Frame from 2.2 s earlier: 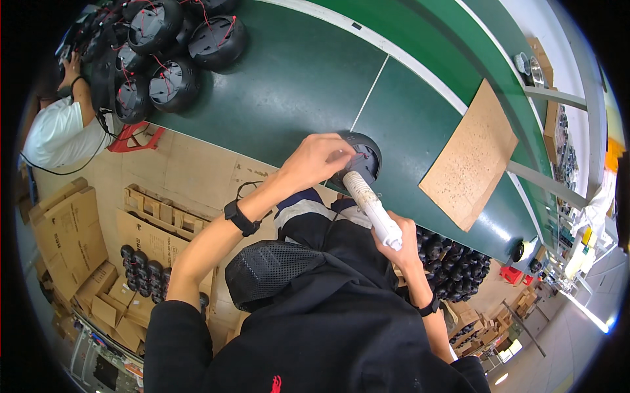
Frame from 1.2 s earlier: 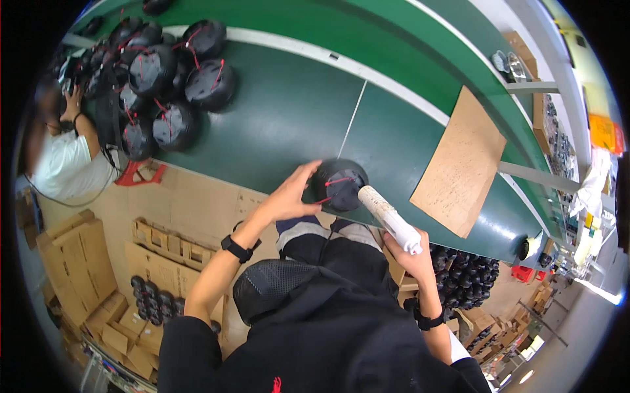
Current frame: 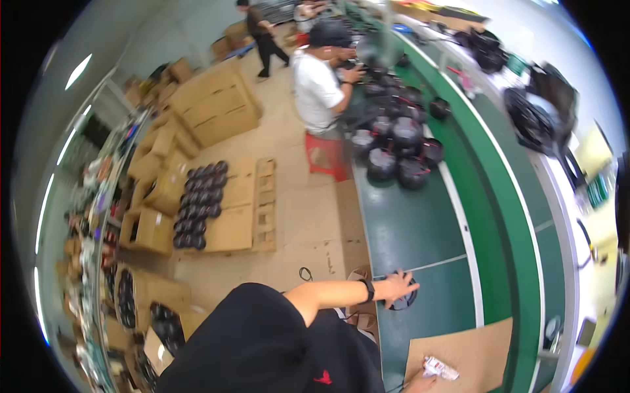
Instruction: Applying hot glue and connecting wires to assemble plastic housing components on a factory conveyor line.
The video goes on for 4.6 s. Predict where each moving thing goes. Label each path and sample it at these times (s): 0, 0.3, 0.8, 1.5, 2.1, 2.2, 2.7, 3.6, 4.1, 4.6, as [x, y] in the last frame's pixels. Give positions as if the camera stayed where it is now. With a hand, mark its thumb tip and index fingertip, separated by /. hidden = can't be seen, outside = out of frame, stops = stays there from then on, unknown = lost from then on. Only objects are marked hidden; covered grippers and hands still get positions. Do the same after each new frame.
round black plastic housing with red wires: [401, 291] [399, 299] [389, 295] [386, 292] [406, 271] [406, 270] [407, 276] [411, 276] [412, 280] [413, 282]
left hand: [384, 308]/[419, 284] [386, 319]/[415, 290] [377, 314]/[402, 283] [375, 309]/[396, 274] [394, 283]/[413, 246] [392, 284]/[413, 249] [397, 287]/[408, 266] [398, 287]/[417, 262] [398, 289]/[422, 262] [398, 292]/[420, 269]
right hand: [425, 370]/[433, 370] [435, 360]/[448, 360] [405, 353]/[419, 348] [396, 359]/[405, 357] [390, 353]/[398, 352] [389, 354]/[397, 353] [389, 355]/[397, 353] [397, 355]/[402, 353] [393, 360]/[399, 358] [393, 360]/[398, 359]

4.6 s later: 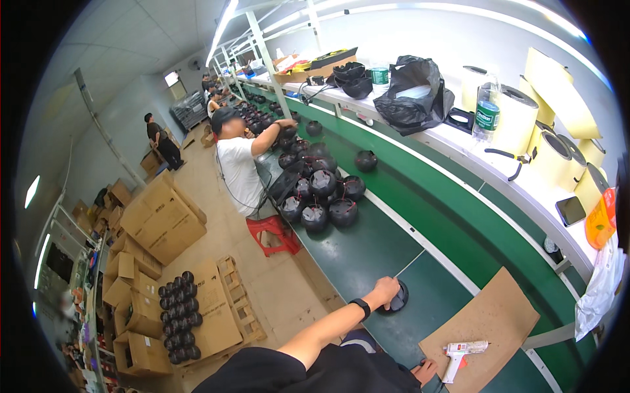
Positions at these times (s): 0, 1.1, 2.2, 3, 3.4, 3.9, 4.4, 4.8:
white hot glue gun: [462, 352] [462, 352] [462, 352] [464, 349] [463, 353] [460, 364] [432, 371] [424, 387]
round black plastic housing with red wires: [393, 295] [393, 295] [398, 295] [429, 277] stops
round black plastic housing with red wires: [366, 160] [366, 160] [366, 160] [366, 160] [366, 160] [375, 169] [385, 179] [393, 187]
left hand: [384, 309]/[393, 281] [384, 308]/[392, 276] [387, 307]/[399, 276] [353, 302]/[360, 290] [377, 226]/[375, 217] [374, 190]/[362, 173] [394, 192]/[382, 174] [393, 200]/[385, 174]
right hand: [420, 368]/[424, 364] [418, 368]/[424, 362] [419, 367]/[424, 362] [451, 373]/[466, 367] [444, 374]/[466, 370] [442, 381]/[448, 381] [411, 387]/[422, 388] outside

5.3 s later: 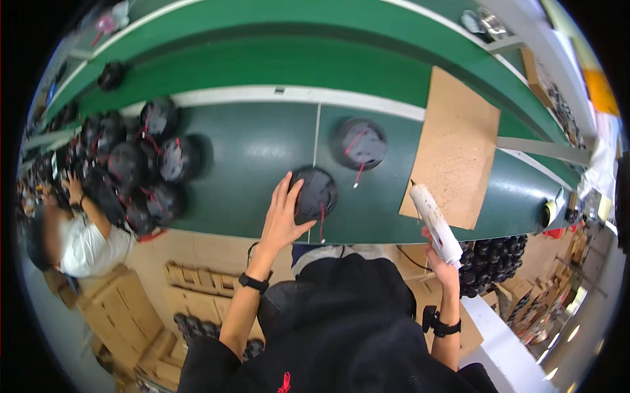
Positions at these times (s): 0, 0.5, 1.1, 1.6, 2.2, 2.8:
white hot glue gun: [436, 224] [350, 225] [334, 226] stops
round black plastic housing with red wires: [311, 194] [296, 196] [291, 190] [289, 191] [289, 192] [280, 194]
left hand: [313, 222]/[302, 181] [293, 207]/[291, 200] [296, 213]/[296, 205] [296, 214]/[297, 206] [297, 213]/[297, 205] [290, 201]/[292, 194]
right hand: [424, 247]/[427, 229] [363, 245]/[358, 225] [345, 248]/[346, 234] stops

